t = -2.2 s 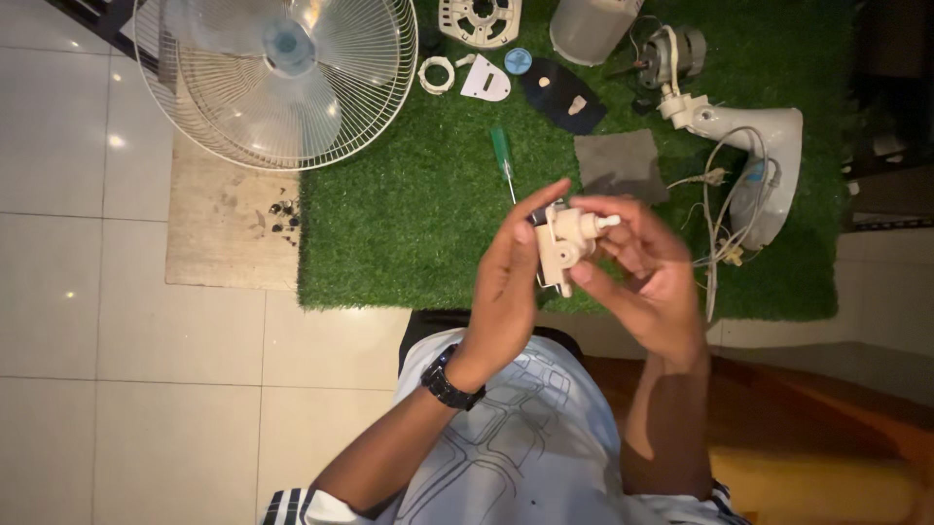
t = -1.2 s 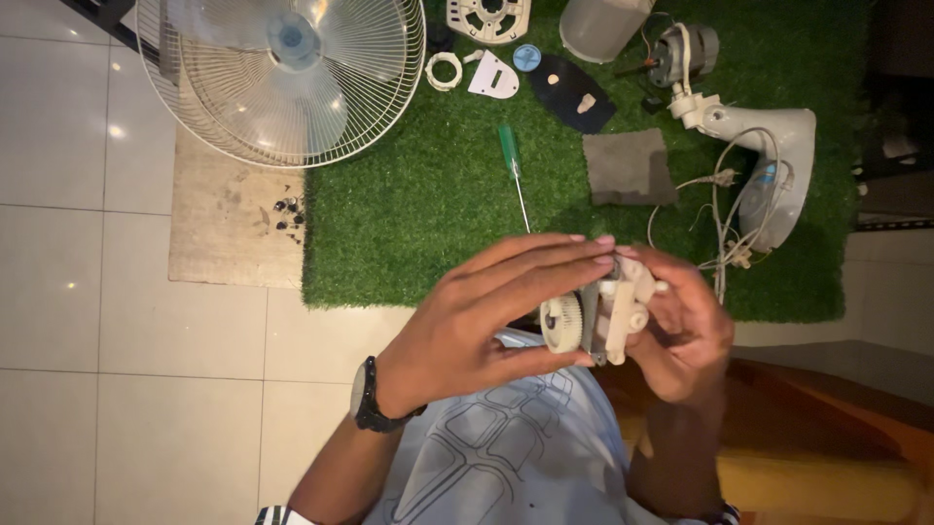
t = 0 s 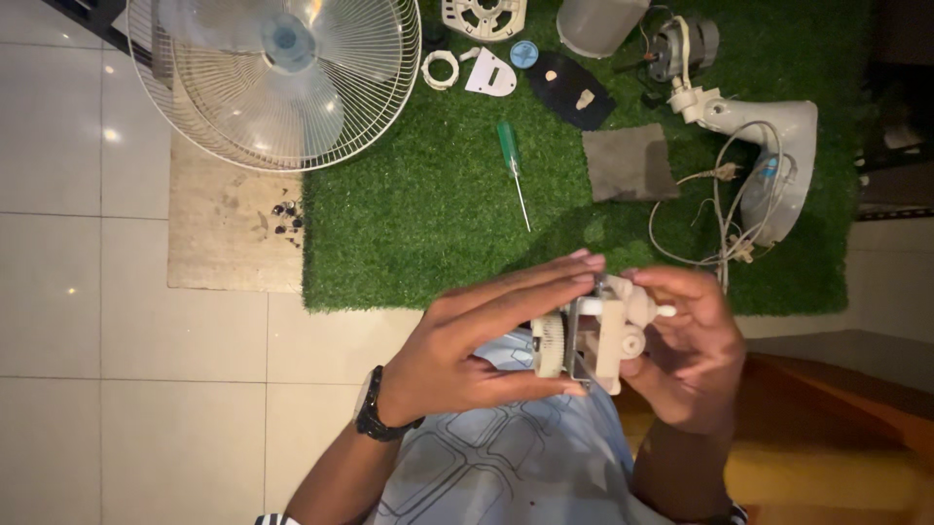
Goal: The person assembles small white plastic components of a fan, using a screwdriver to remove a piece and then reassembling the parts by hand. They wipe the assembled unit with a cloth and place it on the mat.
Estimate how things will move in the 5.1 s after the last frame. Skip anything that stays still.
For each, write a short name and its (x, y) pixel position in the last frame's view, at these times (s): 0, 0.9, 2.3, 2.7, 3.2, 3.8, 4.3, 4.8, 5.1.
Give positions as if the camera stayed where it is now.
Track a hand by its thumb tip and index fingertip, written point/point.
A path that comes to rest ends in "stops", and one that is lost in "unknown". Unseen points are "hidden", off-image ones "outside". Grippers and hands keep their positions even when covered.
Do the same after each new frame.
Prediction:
cream plastic gearbox housing: (619, 330) (620, 315) (499, 258) (440, 259) (428, 270) (404, 219) (439, 209) (487, 255) (498, 302)
metal plate with white gear: (559, 343) (567, 333) (458, 267) (407, 268) (398, 283) (377, 240) (385, 232) (424, 282) (433, 329)
white plastic shaft: (660, 311) (659, 296) (537, 264) (471, 256) (461, 262) (439, 209) hidden hidden hidden
left hand: (573, 398)/(585, 282) (585, 389)/(590, 272) (505, 289)/(481, 225) (444, 275)/(419, 233) (435, 286)/(412, 248) (420, 249)/(384, 193) (460, 271)/(395, 177) (514, 308)/(438, 233) (524, 345)/(444, 284)
right hand: (616, 355)/(641, 274) (625, 338)/(642, 261) (560, 296)/(594, 239) (437, 490)/(430, 452) (362, 443)/(347, 429) (421, 230)/(416, 194) (477, 182)/(482, 196) (545, 233)/(527, 247) (565, 273)/(548, 299)

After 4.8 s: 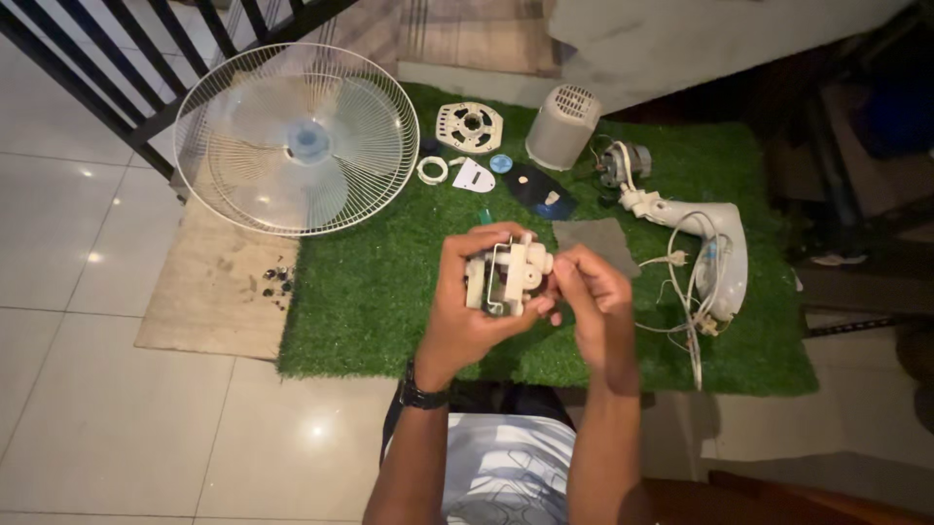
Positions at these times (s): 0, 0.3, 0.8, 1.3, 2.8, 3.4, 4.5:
cream plastic gearbox housing: (525, 273) (539, 294) (524, 297) (533, 332) (535, 354) (536, 353) (556, 256)
metal plate with white gear: (485, 281) (496, 305) (480, 306) (483, 352) (483, 375) (487, 378) (440, 294)
left hand: (548, 307)/(501, 239) (561, 322)/(511, 260) (547, 330)/(478, 245) (559, 405)/(502, 300) (547, 425)/(506, 326) (552, 429)/(516, 320) (483, 294)/(436, 229)
right hand: (563, 263)/(549, 280) (583, 279)/(571, 303) (565, 281)/(550, 303) (574, 315)/(553, 326) (574, 324)/(561, 335) (571, 322)/(557, 339) (596, 256)/(571, 247)

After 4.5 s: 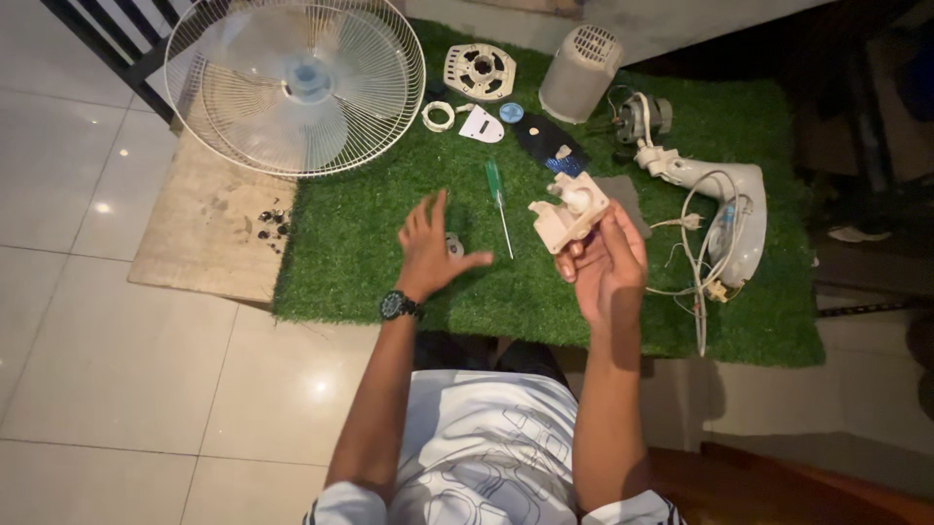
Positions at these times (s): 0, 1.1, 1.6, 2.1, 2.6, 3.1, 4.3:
cream plastic gearbox housing: (571, 211) (524, 262) (513, 260) (493, 254) (491, 250) (472, 247) (478, 257)
white plastic shaft: (575, 198) (512, 249) (500, 246) (481, 243) (479, 238) (462, 240) (466, 244)
left hand: (491, 255)/(447, 185) (566, 294)/(516, 199) (551, 296)/(494, 201) (521, 279)/(449, 184) (515, 270)/(446, 185) (495, 271)/(429, 190) (508, 287)/(438, 198)
right hand: (613, 213)/(587, 203) (558, 286)/(556, 299) (552, 287)/(548, 304) (535, 283)/(517, 296) (529, 280)/(513, 287) (525, 287)/(519, 288) (512, 290)/(516, 279)

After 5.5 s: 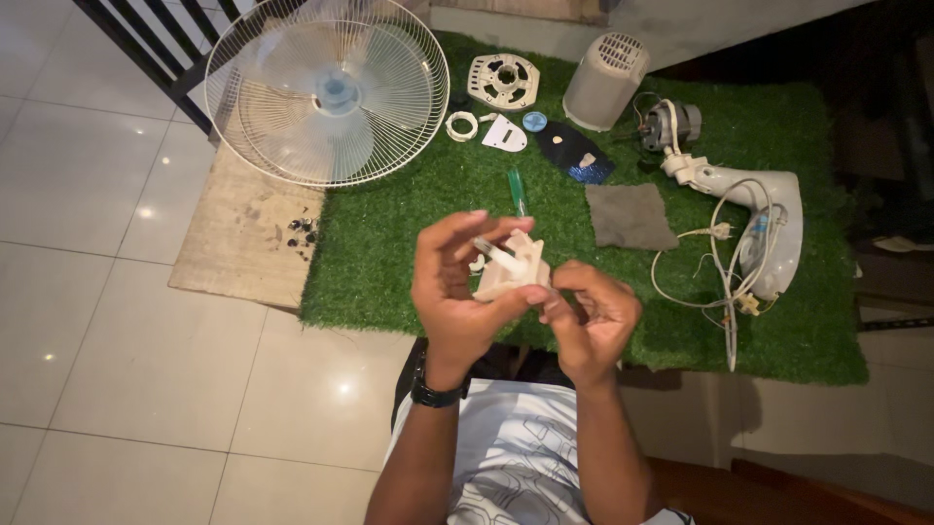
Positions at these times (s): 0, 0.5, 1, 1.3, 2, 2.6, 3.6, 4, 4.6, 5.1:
cream plastic gearbox housing: (514, 270) (510, 264) (513, 303) (514, 303) (512, 292) (553, 318) (545, 256) (525, 240) (534, 231) (603, 223)
white plastic shaft: (502, 257) (499, 254) (506, 297) (506, 297) (504, 284) hidden (536, 260) (516, 244) (505, 229) (526, 209)
small white plastic gear: hidden hidden (525, 303) (526, 303) (521, 293) (560, 315) (545, 261) hidden hidden hidden
left hand: (543, 292)/(480, 217) (540, 278)/(471, 212) (559, 355)/(485, 261) (562, 352)/(488, 262) (555, 342)/(482, 247) (599, 357)/(557, 291) (542, 282)/(531, 237) (523, 259)/(516, 229) (520, 242)/(511, 215) (530, 213)/(526, 203)
right hand: (545, 293)/(547, 294) (547, 294)/(546, 291) (556, 325)/(560, 308) (561, 323)/(562, 306) (557, 318)/(561, 304) (629, 311)/(574, 283) (585, 272)/(567, 252) (568, 253)/(570, 237) (524, 273)/(550, 214) (616, 252)/(627, 207)

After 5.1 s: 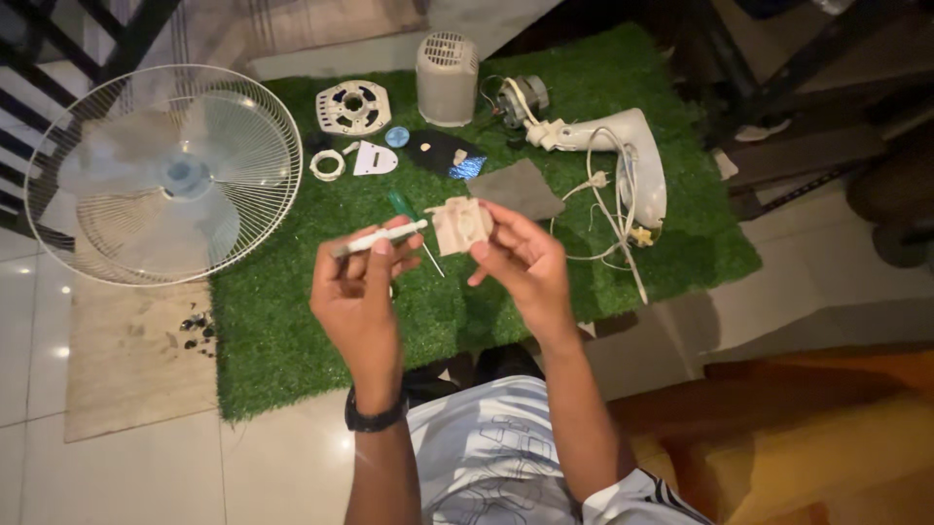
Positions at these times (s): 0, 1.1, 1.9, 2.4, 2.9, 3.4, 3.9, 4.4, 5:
cream plastic gearbox housing: (460, 225) (541, 258) (522, 274) (516, 283) (449, 306) (394, 343) (385, 334) (401, 329) (394, 317)
white plastic shaft: (381, 238) hidden hidden hidden (471, 278) stops
green-handled screwdriver: (414, 229) (414, 229) (414, 229) (414, 229) (414, 229) (427, 238) (433, 198) (357, 254) (347, 263)
small white plastic gear: hidden (550, 252) (521, 272) (518, 277) (458, 305) (395, 334) (392, 332) (409, 327) (398, 312)
left hand: (379, 244)/(376, 234) (499, 252)/(494, 251) (517, 279)/(506, 262) (517, 286)/(501, 262) (462, 316)/(439, 283) (374, 358)/(398, 307) (359, 340)/(382, 298) (376, 325)/(403, 296) (417, 323)/(376, 289)
right hand: (479, 248)/(478, 201) (573, 256)/(559, 247) (542, 265)/(524, 260) (538, 265)/(521, 263) (475, 299)/(467, 295) (424, 240)/(440, 215) (431, 205)/(440, 189) (518, 289)/(484, 278) (492, 319)/(489, 295)

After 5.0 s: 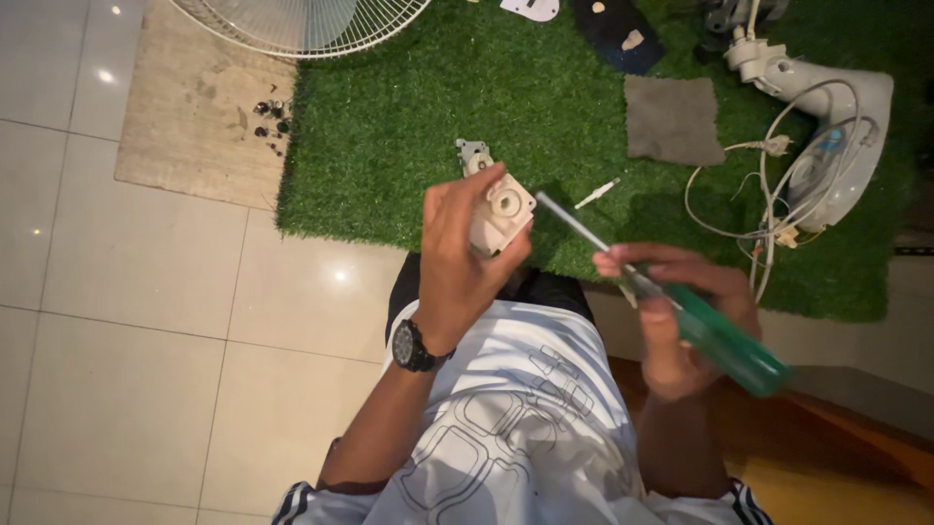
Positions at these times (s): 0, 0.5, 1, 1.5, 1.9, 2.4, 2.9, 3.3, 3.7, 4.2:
cream plastic gearbox housing: (502, 214) (508, 221) (492, 203) (479, 183) (479, 197) (496, 198) (507, 216) (518, 230) stops
green-handled screwdriver: (660, 295) (583, 322) (538, 314) (650, 218) (578, 131) (569, 125) stops
small white plastic gear: (505, 203) (506, 209) (516, 182) (554, 109) (554, 109) (546, 99) (555, 169) (527, 215) stops
left hand: (525, 232)/(498, 169) (527, 229)/(503, 169) (509, 214)/(487, 159) (497, 188)/(469, 145) (495, 207)/(474, 169) (517, 217)/(487, 171) (526, 238)/(502, 189) (536, 246)/(522, 196) stops
right hand: (653, 302)/(660, 261) (549, 312)/(561, 295) (498, 324)/(513, 310) (603, 194)/(618, 192) (577, 113)/(620, 79) (543, 111)/(554, 97) (565, 187)/(556, 158) (532, 238)/(535, 201) (539, 228)/(545, 205) (535, 230)/(542, 212)

